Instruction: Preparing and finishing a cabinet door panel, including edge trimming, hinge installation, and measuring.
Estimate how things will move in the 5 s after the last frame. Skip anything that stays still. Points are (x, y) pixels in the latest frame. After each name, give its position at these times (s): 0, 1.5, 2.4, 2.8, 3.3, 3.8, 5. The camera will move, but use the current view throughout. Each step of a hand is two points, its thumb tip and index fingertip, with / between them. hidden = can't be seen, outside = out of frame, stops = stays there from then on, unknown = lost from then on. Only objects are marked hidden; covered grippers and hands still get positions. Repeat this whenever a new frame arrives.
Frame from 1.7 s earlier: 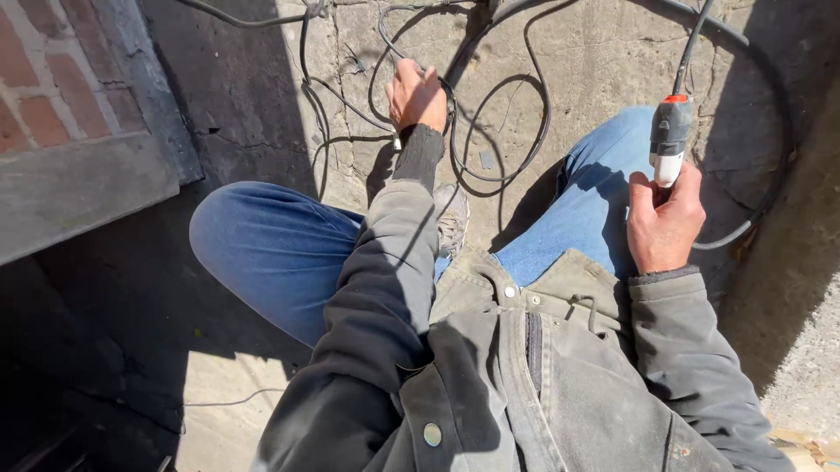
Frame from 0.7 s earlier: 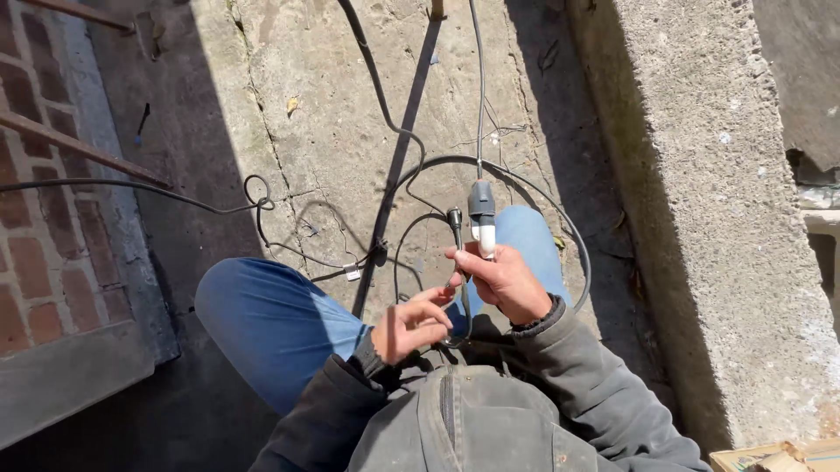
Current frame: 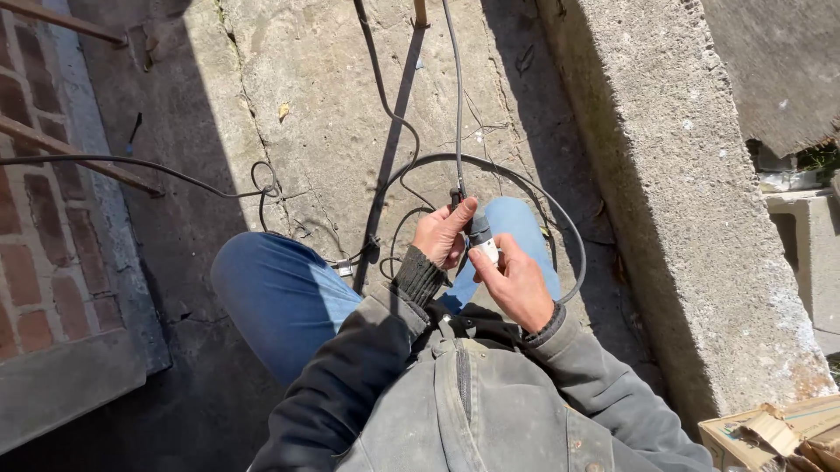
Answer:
extension cord with white socket: (487, 250) (528, 283) (520, 293) (520, 290) (507, 294) (503, 292) hidden
black power cord with small plug: (457, 199) (489, 275) (485, 294) (481, 289) (481, 292) (474, 291) hidden
left hand: (464, 196)/(467, 216) (483, 288)/(489, 262) (482, 296)/(486, 303) (476, 288)/(481, 293) (479, 290)/(475, 289) (472, 291)/(475, 296) (415, 175)/(391, 158)
right hand: (475, 250)/(482, 254) (530, 290)/(519, 265) (520, 303)/(511, 269) (521, 301)/(510, 269) (513, 304)/(504, 268) (505, 305)/(499, 272) (462, 36)/(454, 4)

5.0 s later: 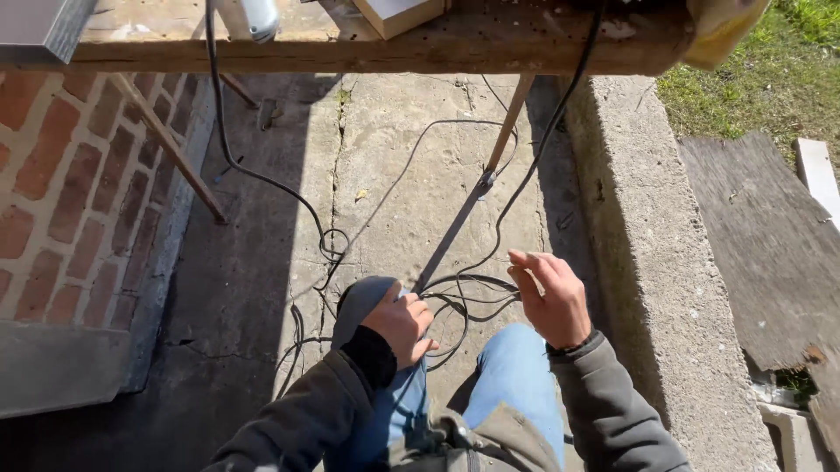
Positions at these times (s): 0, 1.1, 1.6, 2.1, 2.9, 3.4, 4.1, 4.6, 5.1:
left hand: (436, 343)/(422, 320) outside outside unknown

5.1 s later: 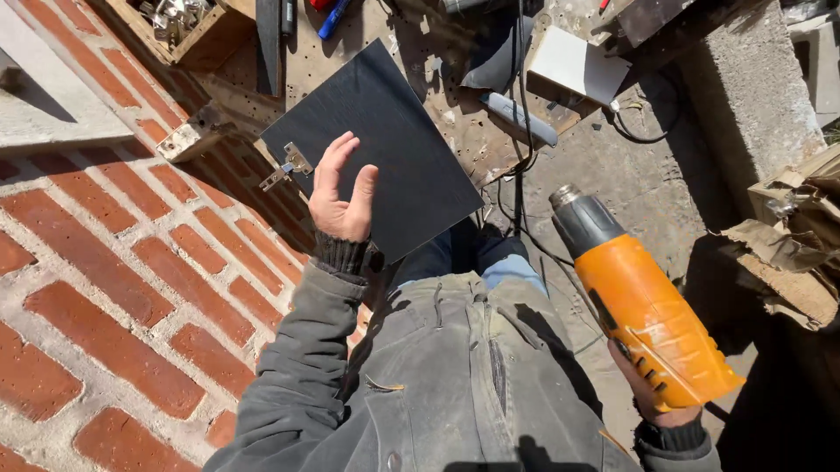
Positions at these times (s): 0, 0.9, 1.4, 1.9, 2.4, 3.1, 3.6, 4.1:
orange heat gun: (637, 308) (546, 280) (526, 284) (526, 284) (524, 282) (517, 289) (525, 285) (520, 292)
black cabinet door with hinges: (381, 151) (383, 151) (390, 157) stops
left hand: (375, 172)/(354, 143) (415, 136)/(408, 108) (393, 137)/(398, 116) (395, 142)/(399, 122) (403, 142)/(404, 121) stops
right hand: (617, 346)/(622, 321) (558, 298)/(540, 288) (540, 303)/(515, 293) (538, 303)/(512, 293) (537, 302)/(508, 286) (530, 306)/(503, 294) (536, 303)/(507, 288) (531, 314)/(504, 303)

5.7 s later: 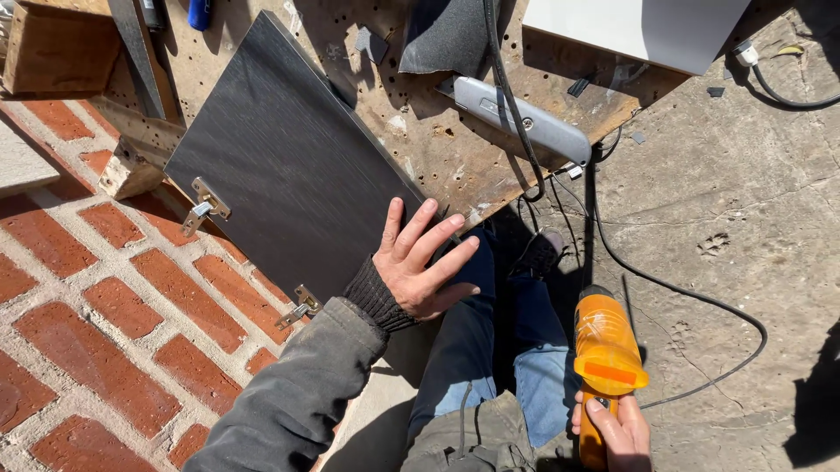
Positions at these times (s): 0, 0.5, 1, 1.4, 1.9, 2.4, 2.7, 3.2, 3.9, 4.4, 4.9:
orange heat gun: (606, 354) (602, 351) (665, 343) (661, 291) (656, 224) (649, 204) (647, 205) (647, 204) (646, 210) (685, 287) (589, 346)
black cabinet door with hinges: (304, 177) (293, 177) (294, 192) (293, 201) (320, 215) (321, 218) (321, 218) (322, 218) (322, 221) (313, 210) (289, 202)
left hand: (482, 300)/(470, 238) (470, 279)/(473, 233) (445, 280)/(447, 243) (395, 227)/(347, 170) (396, 219)/(361, 169) (396, 221)/(361, 171) (399, 221)/(363, 168) (398, 224)/(363, 172) (399, 221)/(362, 174) (442, 301)/(433, 227) (443, 263)/(444, 255)
right hand: (595, 401)/(589, 381) (589, 395)/(583, 378) (664, 412)/(660, 369) unknown

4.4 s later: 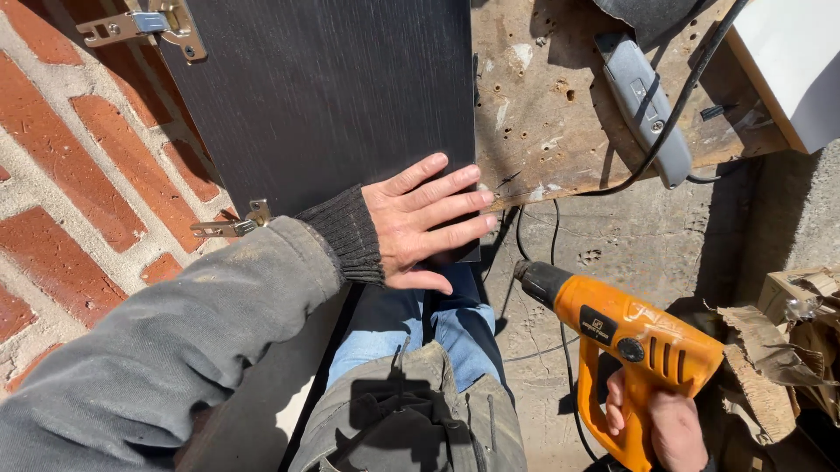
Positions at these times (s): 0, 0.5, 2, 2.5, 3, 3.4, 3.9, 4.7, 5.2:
orange heat gun: (627, 341) (510, 350) (686, 265) outside outside stops
black cabinet door with hinges: (335, 105) (305, 76) (290, 36) (364, 72) (372, 93) (377, 88) (357, 99) (357, 39) (343, 50)
left hand: (453, 295)/(489, 211) (466, 249)/(474, 242) (468, 239)/(470, 234) (488, 248)/(493, 238) (479, 267)/(494, 247) (508, 264)/(530, 237) (477, 283)/(486, 222) (460, 124)/(435, 49) (459, 129)/(436, 53)
right hand: (656, 389)/(616, 392) (505, 407)/(507, 373) (685, 408)/(824, 368) unknown

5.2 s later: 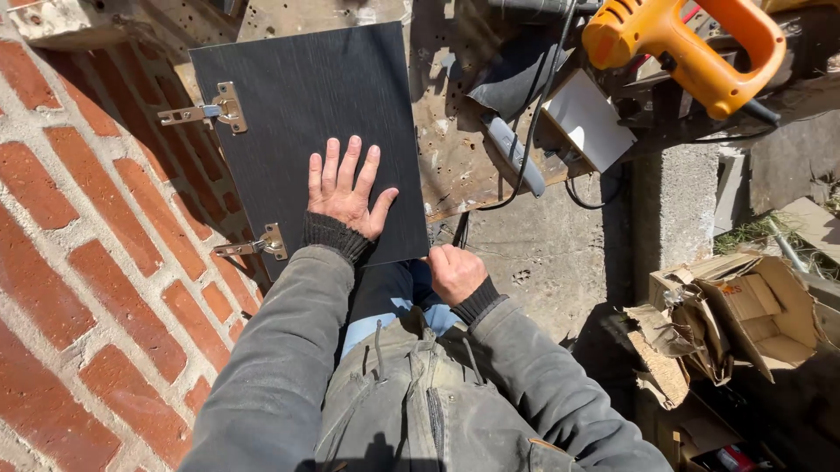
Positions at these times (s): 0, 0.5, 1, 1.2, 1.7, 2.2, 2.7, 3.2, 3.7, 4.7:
orange heat gun: (669, 37) (666, 18) (681, 20) (688, 21) stops
black cabinet door with hinges: (319, 144) (311, 134) (332, 158) (331, 155) (322, 154) (326, 160) (345, 136) (342, 153) (310, 153) (372, 138)
left hand: (395, 187)/(378, 146) (393, 190)/(377, 147) (395, 199)/(375, 158) (393, 199)/(374, 157) (388, 199)/(365, 158) (389, 202)/(368, 160) (362, 94)/(339, 40) (365, 30)/(324, 3) (140, 121)/(145, 119) (386, 251)/(403, 245)
right hand: (428, 256)/(437, 260) (660, 85)/(722, 58) unknown

